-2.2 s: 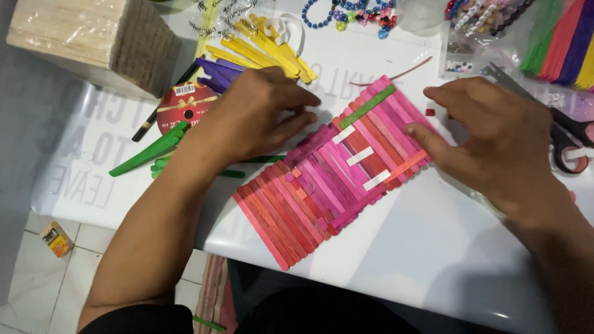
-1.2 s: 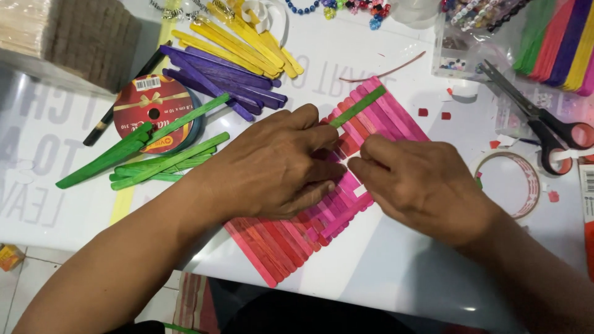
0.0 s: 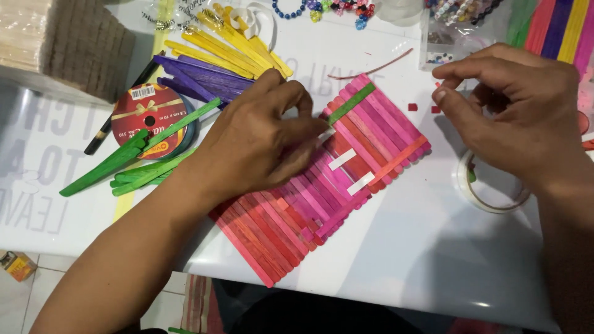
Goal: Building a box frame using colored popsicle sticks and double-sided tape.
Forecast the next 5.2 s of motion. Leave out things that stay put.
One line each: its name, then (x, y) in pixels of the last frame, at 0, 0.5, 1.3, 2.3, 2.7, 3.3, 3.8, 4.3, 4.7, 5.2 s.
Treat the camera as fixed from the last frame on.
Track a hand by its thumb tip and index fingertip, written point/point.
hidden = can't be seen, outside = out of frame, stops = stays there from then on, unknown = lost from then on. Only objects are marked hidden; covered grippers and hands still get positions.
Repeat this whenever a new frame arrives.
roll of white double-sided tape: (492, 181) (492, 181) (492, 181) (492, 181) (492, 181) (492, 181) (492, 181) (492, 181) (510, 194) (489, 210)
curled white tape backing strip: (453, 83) (453, 83) (453, 83) (453, 83) (453, 83) (453, 83) (490, 71) (437, 136) stops
left hand: (327, 142)/(328, 130) (341, 173)/(359, 145) (320, 144)/(329, 108) (324, 134)/(321, 110) (309, 92)/(306, 84) (301, 84)/(297, 80) (306, 92)/(298, 81) (307, 91)/(302, 85) (308, 99)/(304, 89) (370, 175)/(372, 153)
right hand: (438, 84)/(441, 72) (540, 68)/(541, 54) (452, 118)/(455, 127) (423, 155)/(433, 169) (536, 95)/(523, 84) (492, 124)/(483, 113) (490, 90)/(505, 86) (528, 120)/(522, 110) (499, 164)/(492, 159) (495, 184)/(492, 177)

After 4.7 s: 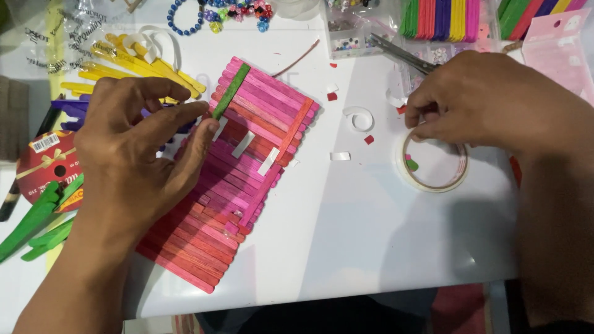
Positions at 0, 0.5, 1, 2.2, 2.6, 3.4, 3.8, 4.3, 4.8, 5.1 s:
roll of white double-sided tape: (433, 161) (399, 194) (348, 209) (303, 222) (310, 235) (296, 233) (290, 273) (275, 294) (268, 306) (273, 299)
left hand: (212, 114)/(204, 105) (270, 179)/(271, 156) (339, 245)/(332, 221) (289, 221)/(308, 203) (301, 237)/(309, 223) (293, 217)/(312, 203) (287, 216)/(310, 217) (296, 226)/(312, 240) (301, 239)/(320, 252) (301, 237)/(315, 251)
right hand: (422, 134)/(417, 131) (407, 157)/(403, 151) (351, 240)/(354, 203) (356, 191)/(342, 177) (322, 228)/(318, 217) (341, 196)/(327, 190) (323, 245)/(305, 236) (315, 263)/(279, 254) (299, 272)/(278, 264) (301, 265)/(276, 263)

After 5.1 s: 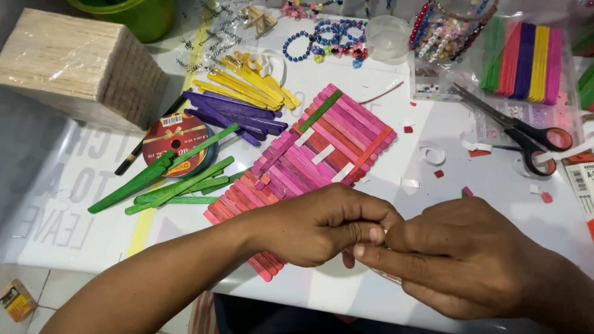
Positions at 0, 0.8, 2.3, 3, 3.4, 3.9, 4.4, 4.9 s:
roll of white double-sided tape: (390, 260) (418, 245) (433, 230) (393, 283) (383, 291) (410, 220) (404, 204) (422, 246)
left hand: (386, 235)/(393, 254) (388, 224)/(401, 239) (390, 262)/(402, 188) (394, 246)/(408, 250) (391, 259)/(404, 262) (397, 223)/(405, 209) (409, 240)/(408, 200) (426, 269)/(431, 256)
right hand: (380, 263)/(362, 251) (410, 239)/(390, 218) (421, 219)/(416, 203) (428, 256)/(413, 256) (400, 257)/(422, 266) (472, 197)/(470, 204) (440, 173)/(463, 178) (447, 259)/(455, 256)

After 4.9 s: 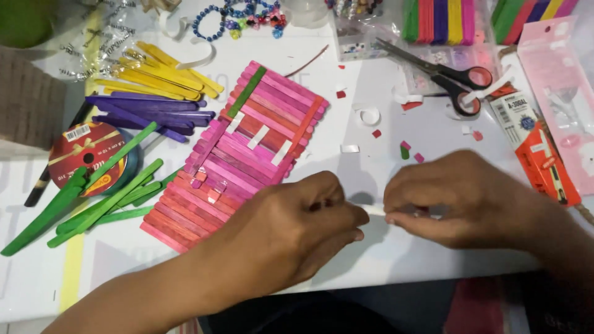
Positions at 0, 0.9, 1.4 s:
roll of white double-sided tape: (357, 209) (368, 212) (371, 208)
left hand: (358, 231)/(362, 217) (404, 224)/(404, 216) (398, 233)/(408, 200)
right hand: (387, 215)/(393, 211) (430, 221)/(434, 216) (438, 216)/(435, 208)

